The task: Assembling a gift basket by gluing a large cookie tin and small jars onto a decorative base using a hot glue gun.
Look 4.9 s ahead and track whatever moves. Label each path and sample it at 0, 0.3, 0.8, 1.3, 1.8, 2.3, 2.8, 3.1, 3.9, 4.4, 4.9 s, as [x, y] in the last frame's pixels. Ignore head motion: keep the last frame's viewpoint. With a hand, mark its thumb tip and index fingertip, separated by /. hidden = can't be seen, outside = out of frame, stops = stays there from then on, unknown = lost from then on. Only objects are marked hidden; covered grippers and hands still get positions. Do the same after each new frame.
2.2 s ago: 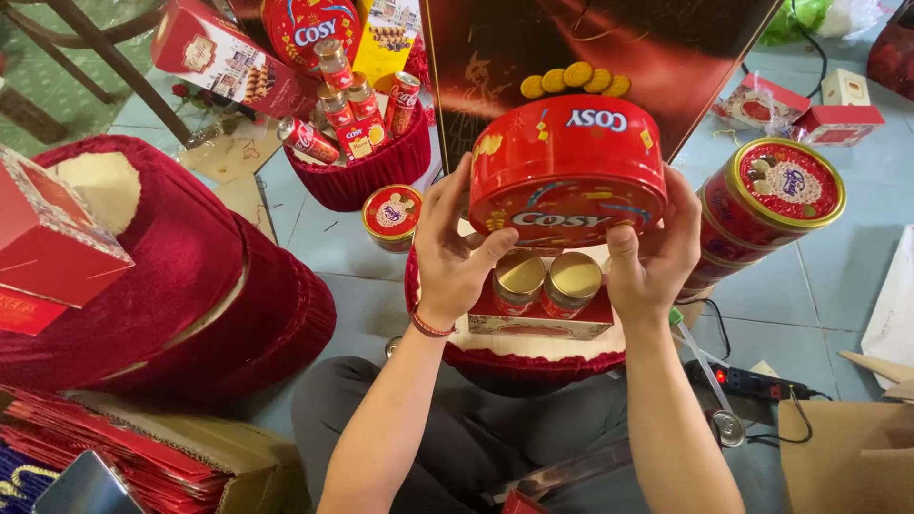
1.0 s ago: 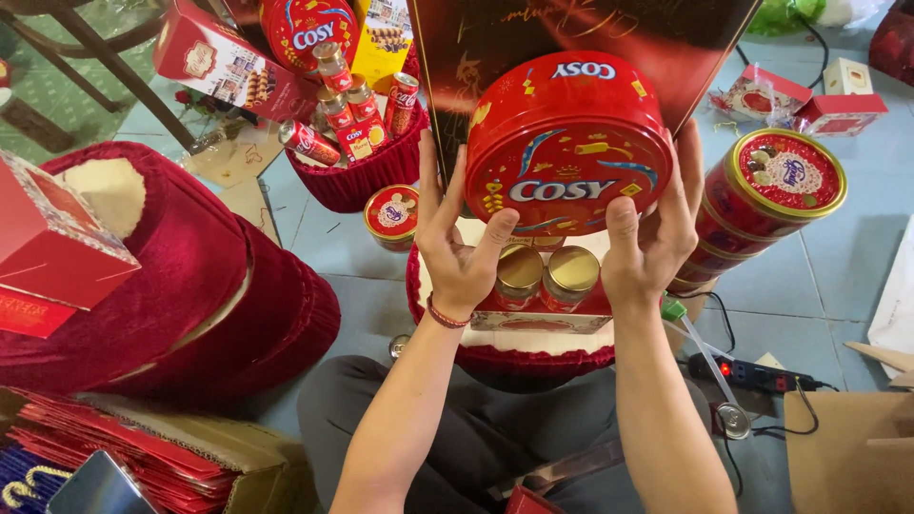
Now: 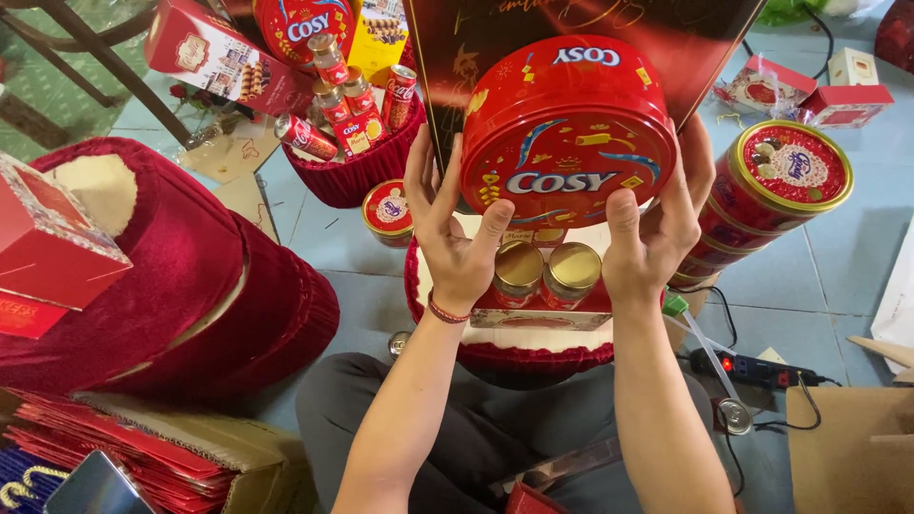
left hand: [517, 197]/[460, 136] [515, 197]/[460, 135] [510, 199]/[465, 142] [515, 197]/[460, 137] [520, 197]/[461, 135] [523, 196]/[463, 136] [521, 196]/[462, 136] [521, 195]/[461, 135] [520, 192]/[431, 127] [512, 193]/[428, 102] [517, 195]/[430, 102]
right hand: [613, 188]/[667, 120] [613, 190]/[666, 121] [614, 189]/[642, 131] [613, 190]/[658, 123] [604, 191]/[659, 125] [616, 190]/[657, 127] [615, 188]/[656, 126] [615, 188]/[651, 129] [612, 187]/[659, 125] [618, 190]/[645, 130] [620, 189]/[644, 131]

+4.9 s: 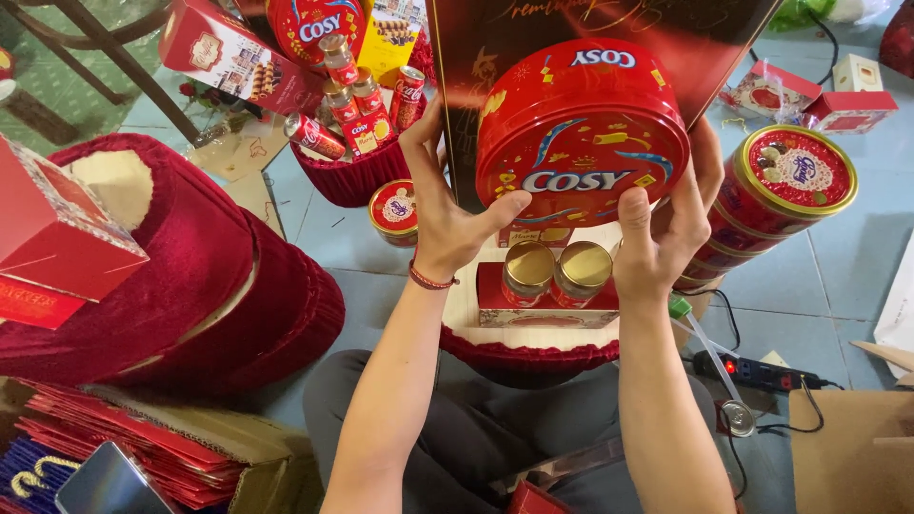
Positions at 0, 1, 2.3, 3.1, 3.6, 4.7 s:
left hand: [526, 194]/[442, 102] [532, 208]/[480, 102] stops
right hand: [629, 190]/[653, 133] [630, 192]/[659, 132] [626, 185]/[701, 115] [621, 193]/[710, 98] [622, 190]/[723, 77] [624, 174]/[713, 71]

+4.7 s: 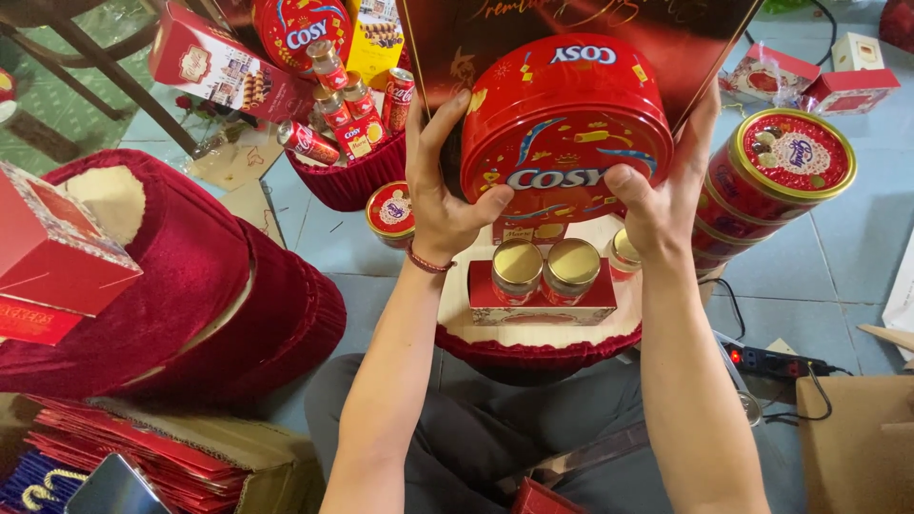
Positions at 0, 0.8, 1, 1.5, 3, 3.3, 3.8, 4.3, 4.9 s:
left hand: [513, 187]/[463, 102] [515, 187]/[464, 103] [514, 186]/[463, 102] [510, 186]/[462, 102] [531, 176]/[473, 92] [523, 171]/[469, 96] [519, 165]/[467, 94] [517, 167]/[469, 96] [508, 199]/[479, 113]
right hand: [612, 169]/[698, 62] [615, 168]/[704, 65] [611, 168]/[699, 58] [607, 199]/[694, 56] [612, 161]/[715, 63] [616, 159]/[714, 63] [622, 154]/[709, 60] [625, 155]/[717, 60] [606, 187]/[672, 96]

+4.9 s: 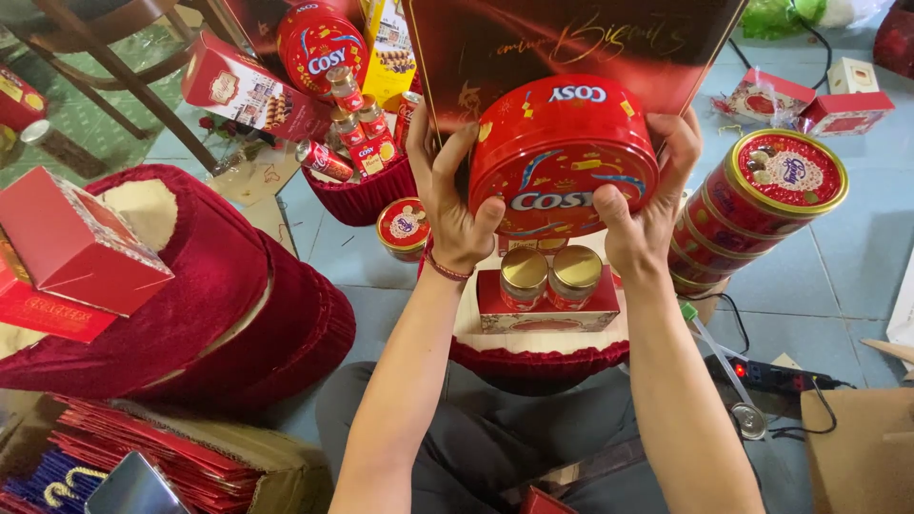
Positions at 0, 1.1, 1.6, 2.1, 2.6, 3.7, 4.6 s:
left hand: [505, 203]/[479, 127] [505, 186]/[456, 116] [508, 182]/[455, 95] [512, 173]/[479, 104] [513, 168]/[410, 66] [511, 169]/[447, 75] [514, 173]/[465, 79]
right hand: [593, 193]/[652, 112] [585, 184]/[647, 113] [594, 181]/[650, 115] [600, 170]/[667, 107] [606, 174]/[690, 106] [589, 200]/[656, 141] [597, 207]/[658, 144]

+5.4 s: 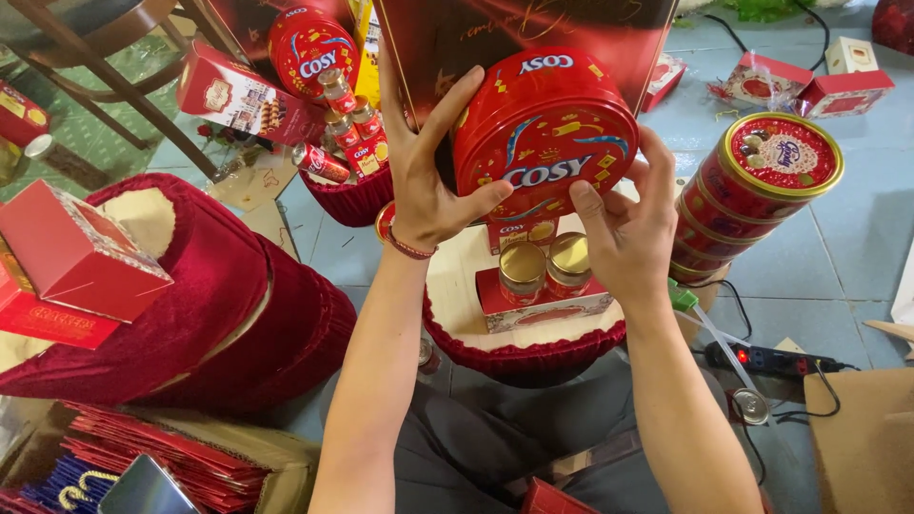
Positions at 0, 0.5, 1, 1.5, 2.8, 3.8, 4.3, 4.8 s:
green hot glue gun: [681, 296] [681, 296] [681, 296] [681, 296] [681, 296] [681, 296] [653, 295] [657, 275]
left hand: [521, 179]/[479, 81] [509, 166]/[474, 78] [508, 166]/[473, 78] [509, 168]/[477, 81] [503, 168]/[475, 77] [494, 175]/[472, 78] [492, 180]/[476, 83] [483, 171]/[464, 75]
right hand: [578, 187]/[633, 129] [574, 186]/[632, 127] [602, 179]/[649, 125] [607, 168]/[689, 11] [567, 149]/[678, 24] [747, 171]/[733, 172] [654, 290]/[693, 302] [658, 293]/[695, 286]

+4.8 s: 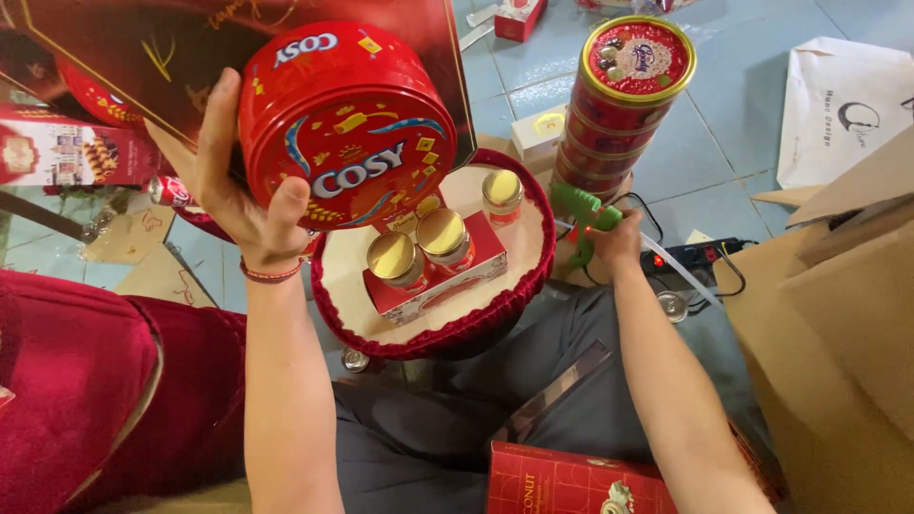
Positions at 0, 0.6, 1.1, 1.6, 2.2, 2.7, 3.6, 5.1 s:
round red Cosy cookie tin: [348, 126] [352, 129] [339, 132] [340, 135] [346, 137] [328, 144] [319, 155] [314, 159]
green hot glue gun: [583, 214] [613, 191] [626, 178] [645, 123] [627, 121] [527, 172] outside [60, 77]
left hand: [295, 186]/[230, 79] [313, 188]/[246, 85] [299, 188]/[227, 87] [303, 187]/[241, 85] [313, 188]/[253, 88] [308, 188]/[230, 97] [303, 195]/[224, 106] [298, 200]/[227, 107]
right hand: [590, 231]/[623, 214] [619, 210]/[651, 189] [628, 214]/[670, 170] [651, 167]/[671, 140] [619, 169]/[672, 118] [598, 189]/[585, 124] [398, 11]/outside [407, 29]/outside

